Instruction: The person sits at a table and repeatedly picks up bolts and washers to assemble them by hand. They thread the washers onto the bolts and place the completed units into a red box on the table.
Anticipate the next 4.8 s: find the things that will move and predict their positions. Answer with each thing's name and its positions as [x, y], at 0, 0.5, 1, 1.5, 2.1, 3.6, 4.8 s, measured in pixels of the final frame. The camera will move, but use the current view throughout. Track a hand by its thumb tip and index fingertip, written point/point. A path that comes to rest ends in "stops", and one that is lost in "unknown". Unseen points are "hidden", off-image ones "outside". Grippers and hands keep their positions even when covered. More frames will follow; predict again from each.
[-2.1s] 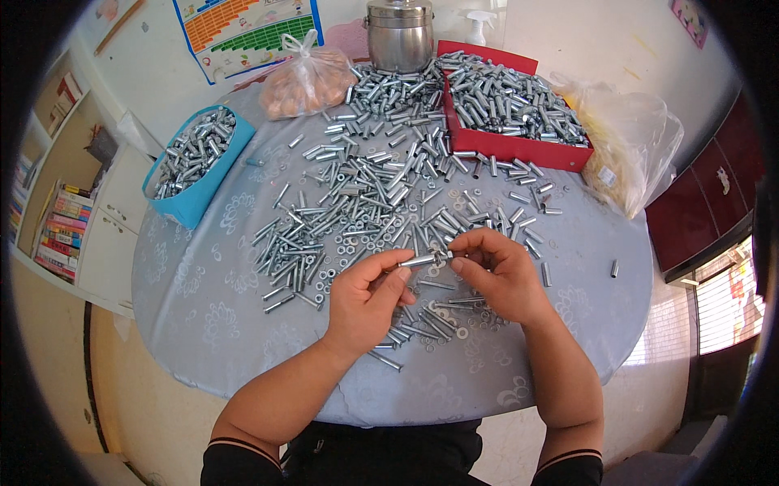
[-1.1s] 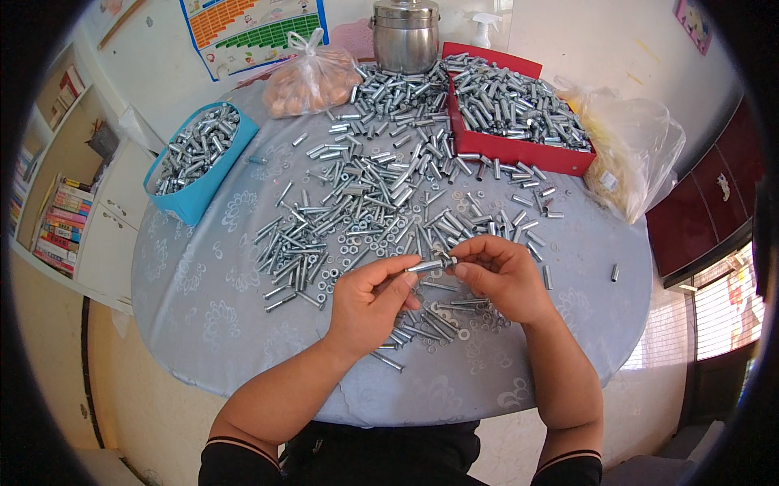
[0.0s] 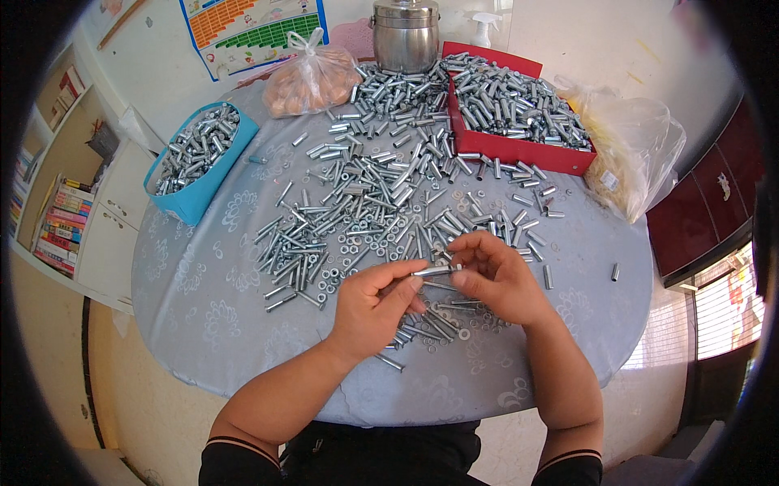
left hand: [416, 283]/[424, 267] [414, 281]/[421, 265] [414, 282]/[422, 265] [413, 282]/[420, 264] [413, 282]/[420, 264] [380, 257]/[380, 234] [421, 285]/[420, 276]
right hand: [456, 258]/[454, 266] [456, 274]/[453, 266] [458, 264]/[456, 263] [456, 274]/[456, 267] [453, 282]/[450, 266] [529, 215]/[512, 194] [516, 222]/[510, 220]

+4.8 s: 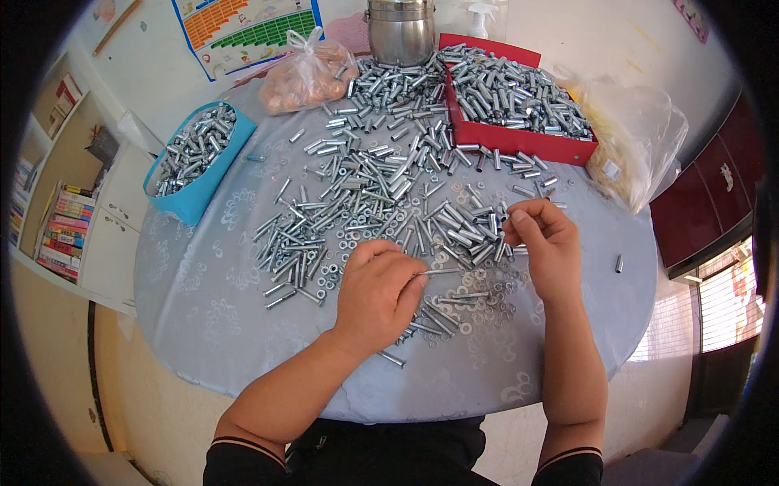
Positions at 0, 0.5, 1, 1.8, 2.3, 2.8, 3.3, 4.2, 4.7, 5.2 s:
silver bolt: [439, 271] [435, 270] [433, 268] [431, 266] [435, 267] [434, 266] [431, 262] [424, 255] [431, 255] [437, 261]
silver metal sleeve: hidden hidden hidden hidden hidden hidden hidden [476, 241] [465, 244] [441, 260]
right hand: [517, 213]/[511, 212] [504, 222]/[499, 221] [501, 226]/[497, 224] [506, 228]/[502, 226] [536, 273]/[534, 265] [533, 278]/[532, 272] [524, 257]/[525, 245] [490, 247]/[491, 233] [480, 252]/[481, 238] [465, 265]/[462, 256]

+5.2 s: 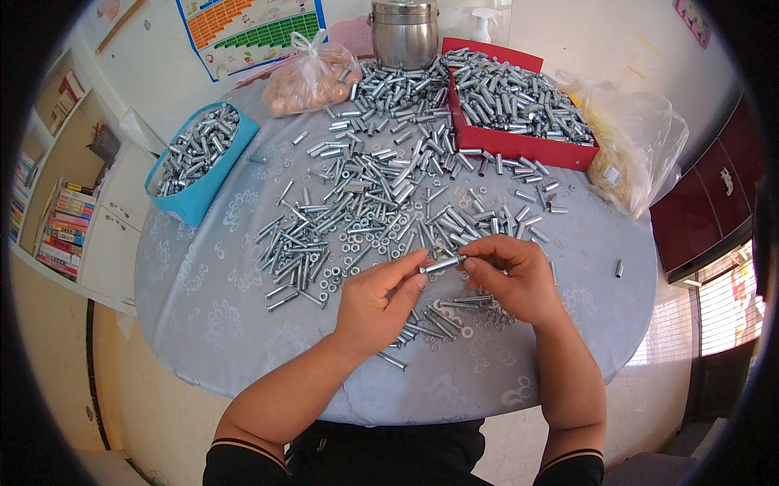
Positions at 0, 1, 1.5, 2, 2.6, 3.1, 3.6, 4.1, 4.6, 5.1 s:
right hand: [467, 269]/[464, 260] [527, 274]/[521, 267] [524, 281]/[523, 271] [475, 272]/[477, 266] [471, 275]/[472, 259] [515, 273]/[512, 268] [504, 261]/[502, 256] [506, 275]/[503, 269] [473, 268]/[473, 259] [470, 267]/[470, 257]

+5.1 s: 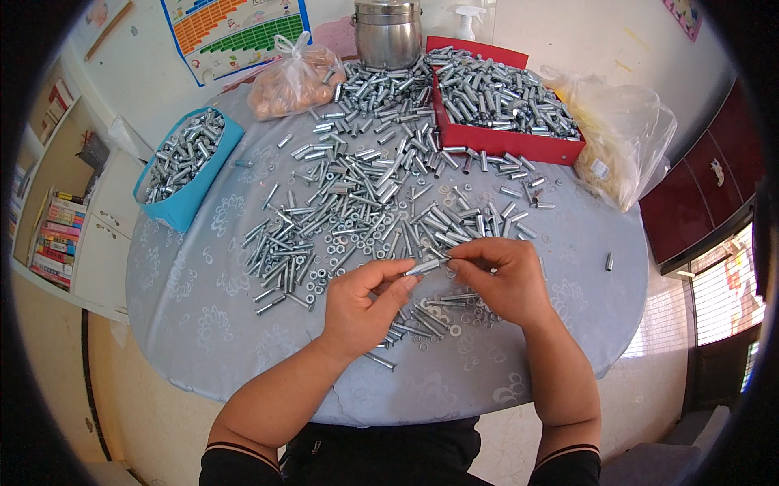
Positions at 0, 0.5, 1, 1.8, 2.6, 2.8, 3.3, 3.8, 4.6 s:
right hand: [456, 265]/[455, 255] [452, 271]/[447, 262] [487, 270]/[488, 259] [457, 266]/[455, 253] [455, 258]/[451, 256] [453, 268]/[450, 262] [452, 264]/[451, 262] [446, 268]/[444, 261] [446, 283]/[441, 267]

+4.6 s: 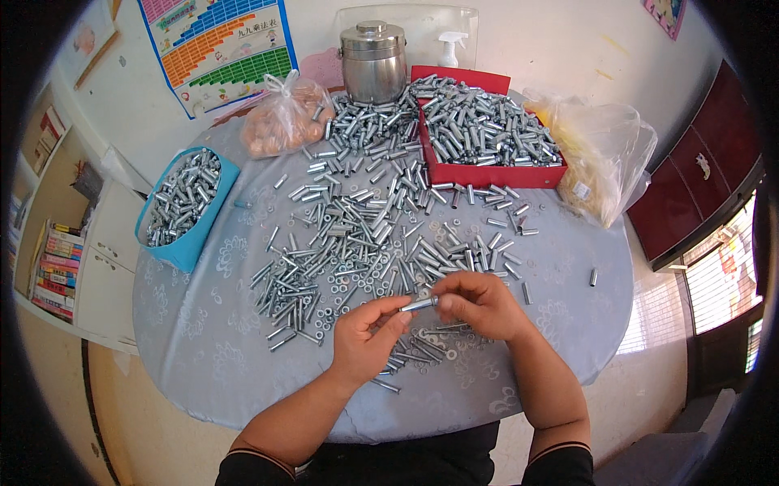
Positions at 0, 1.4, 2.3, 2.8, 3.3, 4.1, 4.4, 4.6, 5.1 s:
silver bolt: [420, 305] [460, 224] hidden hidden hidden hidden hidden hidden hidden
silver metal sleeve: [420, 305] [460, 224] hidden hidden hidden hidden hidden hidden hidden
left hand: [404, 316]/[407, 298] [444, 219]/[442, 211] [423, 225]/[424, 220] [428, 280]/[430, 268] [431, 293]/[430, 278] [424, 271]/[421, 266] [414, 261]/[412, 253] [411, 270]/[409, 260] [412, 270]/[410, 259]
right hand: [440, 313]/[435, 299] [475, 229]/[469, 224] [522, 193]/[511, 190] [494, 229]/[486, 223] [478, 264]/[477, 263] [468, 299]/[473, 287] [479, 282]/[477, 269] [477, 278]/[476, 264] [472, 278]/[472, 265]

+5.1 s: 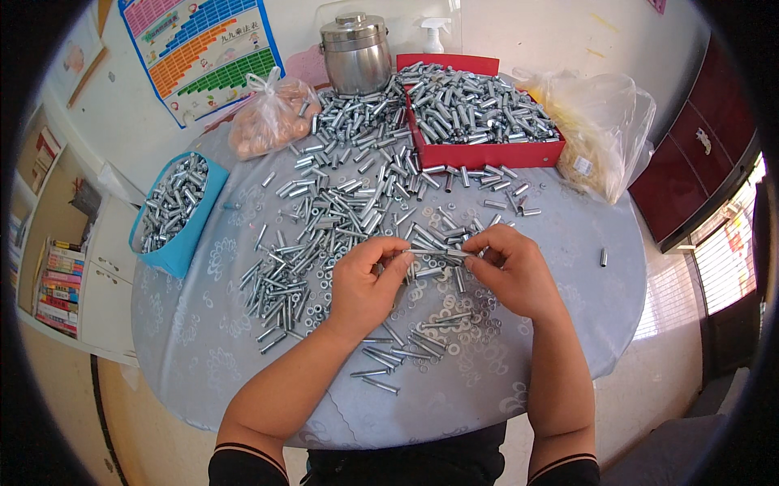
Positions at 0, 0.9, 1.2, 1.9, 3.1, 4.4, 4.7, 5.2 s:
silver bolt: [425, 252] [435, 263] [430, 257] [437, 264] [425, 248] stops
silver metal sleeve: [459, 254] [438, 264] [431, 257] [437, 264] [425, 248] stops
left hand: [406, 260]/[403, 248] [428, 278]/[430, 257] [417, 268]/[420, 253] [421, 274]/[424, 260] [413, 259]/[416, 246] stops
right hand: [472, 265]/[471, 250] [459, 261]/[456, 259] [487, 272]/[485, 264] [481, 264]/[483, 261] [451, 297]/[446, 291] [467, 254]/[466, 242] [453, 271]/[447, 265] [460, 247]/[460, 237]

